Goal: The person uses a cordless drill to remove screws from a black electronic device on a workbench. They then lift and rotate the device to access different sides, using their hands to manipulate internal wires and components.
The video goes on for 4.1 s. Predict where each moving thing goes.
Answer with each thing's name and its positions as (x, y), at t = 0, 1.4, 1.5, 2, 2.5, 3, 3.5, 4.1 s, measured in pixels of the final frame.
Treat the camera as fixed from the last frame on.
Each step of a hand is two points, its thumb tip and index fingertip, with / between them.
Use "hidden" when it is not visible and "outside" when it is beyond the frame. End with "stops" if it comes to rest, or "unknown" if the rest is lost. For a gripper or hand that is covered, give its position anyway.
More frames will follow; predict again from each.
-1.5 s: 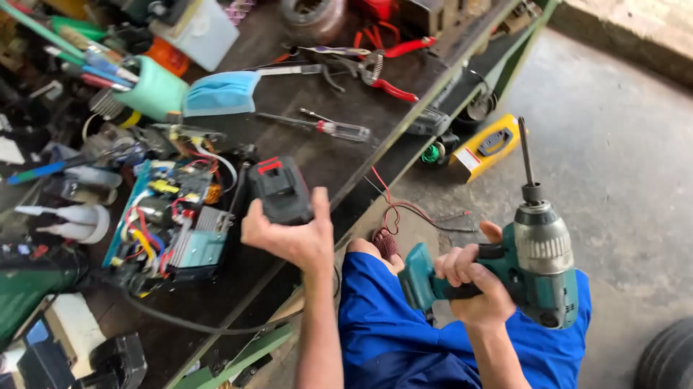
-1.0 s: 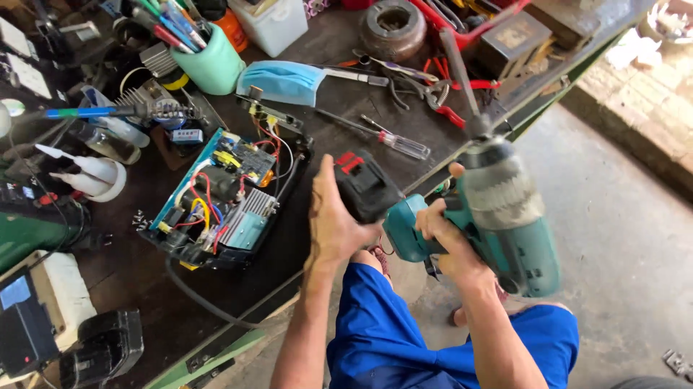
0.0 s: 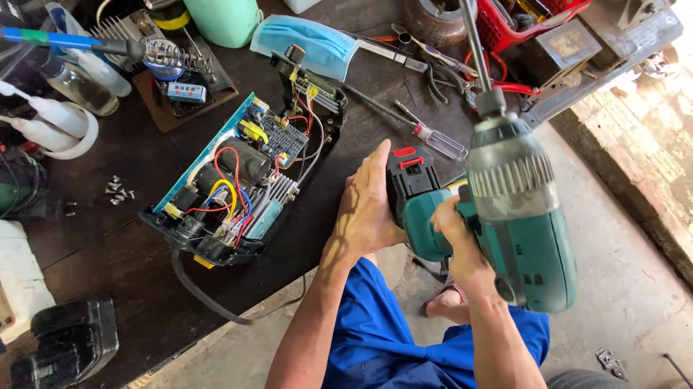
teal cordless drill: (509, 216) (510, 307) (491, 322) (456, 352) (428, 364) (488, 360) (448, 360) (393, 329)
black and red battery pack: (412, 178) (407, 318) (405, 339) (404, 350) (389, 344) (433, 362) hidden hidden
opened black electronic device with blue circuit board: (247, 173) (247, 173) (247, 173) (268, 196) (279, 200) stops
left hand: (414, 227)/(385, 140) (369, 191)/(355, 167) (357, 182)/(340, 149) (368, 211)/(363, 189) (445, 299)/(455, 293) (459, 319)/(459, 308) (433, 299)/(446, 296) (391, 244)/(389, 229)
right hand: (436, 232)/(432, 232) (463, 318)/(457, 317) (441, 329)/(443, 301) (433, 357)/(435, 337) (404, 364)/(426, 345) (451, 369)/(458, 318) (399, 360)/(418, 347) (379, 320)/(389, 306)

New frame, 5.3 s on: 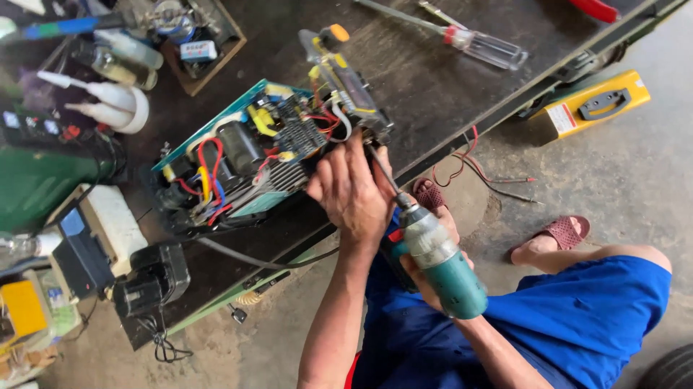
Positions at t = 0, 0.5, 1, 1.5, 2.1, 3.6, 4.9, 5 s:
teal cordless drill: (439, 259) (467, 246) (452, 256) (451, 262) (441, 269) (432, 249) (432, 273) (440, 292)
black and red battery pack: (396, 257) (407, 275) (413, 241) (403, 260) hidden hidden (438, 240) (444, 248)
left hand: (385, 147)/(358, 128) (360, 166)/(351, 135) (359, 154)/(351, 126) (359, 152)/(352, 127) (358, 151)/(354, 126) (359, 136)/(378, 129) (381, 136)/(378, 132) (379, 139)/(379, 128)
right hand: (422, 253)/(414, 256) (428, 248)/(428, 231) (463, 233)/(455, 241) (448, 238)/(442, 244) (448, 241)/(445, 246) (436, 233)/(435, 235) (430, 260)/(432, 264) (429, 280)/(421, 266)

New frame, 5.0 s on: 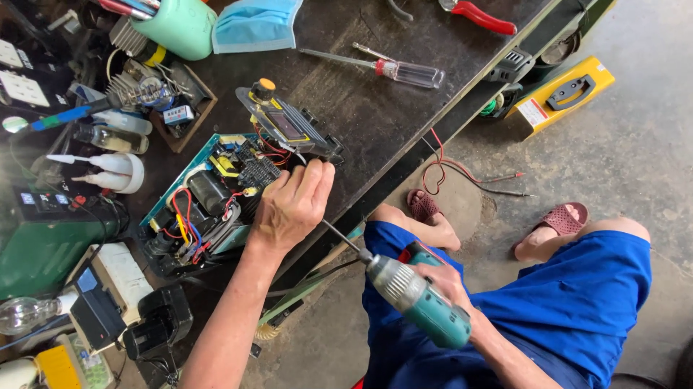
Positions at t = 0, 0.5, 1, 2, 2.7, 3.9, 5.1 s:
teal cordless drill: (418, 299) (509, 288) (517, 296) (523, 296) (537, 300) (535, 276) (552, 298)
black and red battery pack: (417, 257) (446, 299) (442, 309) (444, 308) (449, 309) (450, 295) (459, 303)
opened black electronic device with blue circuit board: (225, 188) (227, 188) (249, 177) (228, 184) (259, 220) (309, 149) (253, 126)
left hand: (328, 170)/(326, 161) (232, 339)/(230, 329) (166, 215)/(161, 203) (202, 261)/(139, 208) (293, 293)/(208, 309) (418, 241)/(338, 190) (127, 83)/(152, 111)
right hand: (406, 289)/(399, 277) (466, 293)/(466, 280) (480, 310)/(475, 276) (486, 311)/(478, 276) (497, 313)/(491, 277) (500, 278)/(490, 251) (509, 309)/(510, 264)

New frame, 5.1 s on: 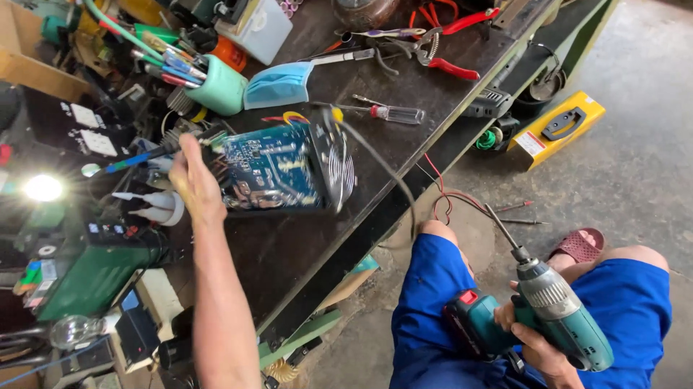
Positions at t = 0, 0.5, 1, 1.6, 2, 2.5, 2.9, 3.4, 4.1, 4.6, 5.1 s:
teal cordless drill: (556, 313) (526, 324) (512, 338) (453, 329) (406, 339) (384, 340) (381, 344) (377, 348) (381, 335) (377, 342) (383, 336)
black and red battery pack: (467, 322) (452, 336) (446, 342) (418, 336) (414, 331) (408, 324) (402, 318) (431, 296) (421, 310) stops
opened black electronic device with blue circuit board: (276, 168) (285, 204) (289, 206) (292, 201) (291, 199) (293, 197) (292, 197) (294, 198) (293, 199) stops
left hand: (186, 138)/(200, 158) (200, 255)/(196, 238) (220, 252)/(201, 212) (250, 277)/(184, 276) (302, 289)/(283, 269) (303, 281)/(287, 267) (302, 279)/(287, 266) (303, 279)/(288, 263) (300, 279)/(288, 263) (301, 275)/(286, 262) (303, 270)/(288, 262)
right hand: (514, 326)/(513, 283) (489, 344)/(484, 298) (476, 354)/(468, 328) (430, 343)/(427, 327) (397, 349)/(399, 336) (375, 348)/(376, 334) (377, 345)/(374, 335) (384, 334)/(369, 314) (380, 333)/(384, 334) (377, 333)/(368, 318) (381, 332)/(370, 319)

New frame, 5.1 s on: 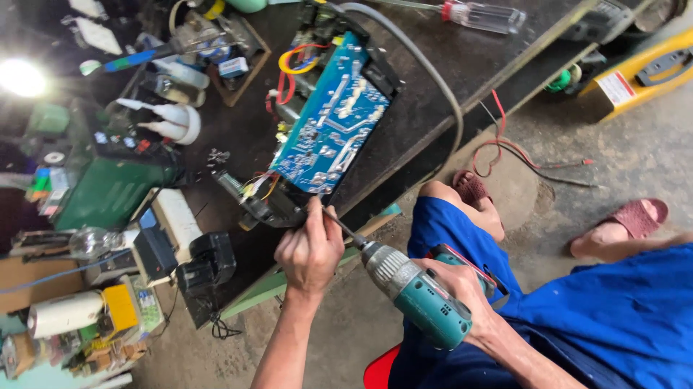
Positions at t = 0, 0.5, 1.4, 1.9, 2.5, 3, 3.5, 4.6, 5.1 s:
teal cordless drill: (414, 292) (424, 285) (580, 276) (573, 304) (572, 296) (579, 299) (583, 305) (597, 303) (609, 302)
black and red battery pack: (468, 268) (475, 286) (482, 302) (471, 310) (475, 296) (486, 302) (497, 303) (506, 305) (510, 305)
opened black electronic device with blue circuit board: (319, 124) (325, 114) (326, 118) (326, 118) (326, 118) (320, 115) (305, 58) (317, 114) (321, 148)
left hand: (330, 209)/(313, 199) (328, 210)/(310, 200) (273, 252)/(274, 245) (222, 143)/(221, 140) (220, 147)/(220, 136) (311, 199)/(256, 168) (218, 105)/(224, 92) (260, 188)/(235, 149) (282, 225)/(225, 213)
right hand: (412, 287)/(401, 272) (418, 295)/(414, 282) (550, 314)/(526, 302) (530, 316)/(525, 289) (527, 312)/(520, 279) (534, 318)/(524, 280) (538, 323)/(529, 287) (548, 318)/(541, 282) (564, 317)/(553, 280)

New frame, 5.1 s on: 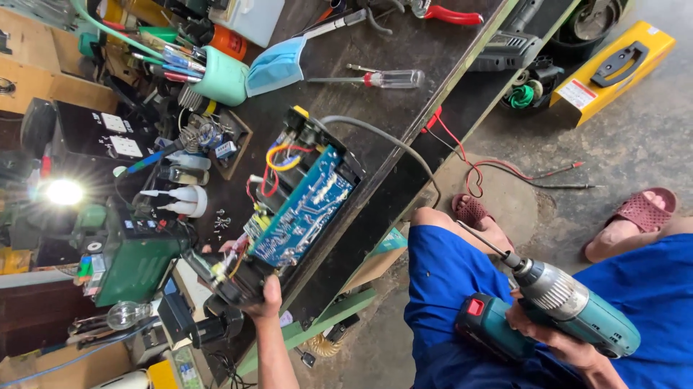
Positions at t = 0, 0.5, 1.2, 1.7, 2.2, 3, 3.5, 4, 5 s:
teal cordless drill: (567, 306) (563, 298) (550, 282) (552, 274) (554, 269) (554, 270) (535, 271) (533, 266) (562, 301)
black and red battery pack: (480, 323) (474, 323) (462, 313) (465, 306) (475, 302) (465, 308) (451, 306) (452, 303) (491, 289)
opened black electronic device with blue circuit board: (290, 207) (288, 212) (305, 242) (295, 237) (287, 233) (296, 231) (303, 240) (289, 225) (293, 202)
left hand: (270, 278)/(220, 275) (279, 278)/(252, 247) (297, 300)/(246, 293) unknown
right hand: (530, 328)/(514, 292) (527, 322)/(512, 286) (516, 309)/(505, 275) (519, 297)/(507, 267) (524, 292)/(509, 264) (526, 296)/(512, 266) (508, 294)/(496, 266) (504, 290)/(492, 262) (428, 268)/(428, 259)

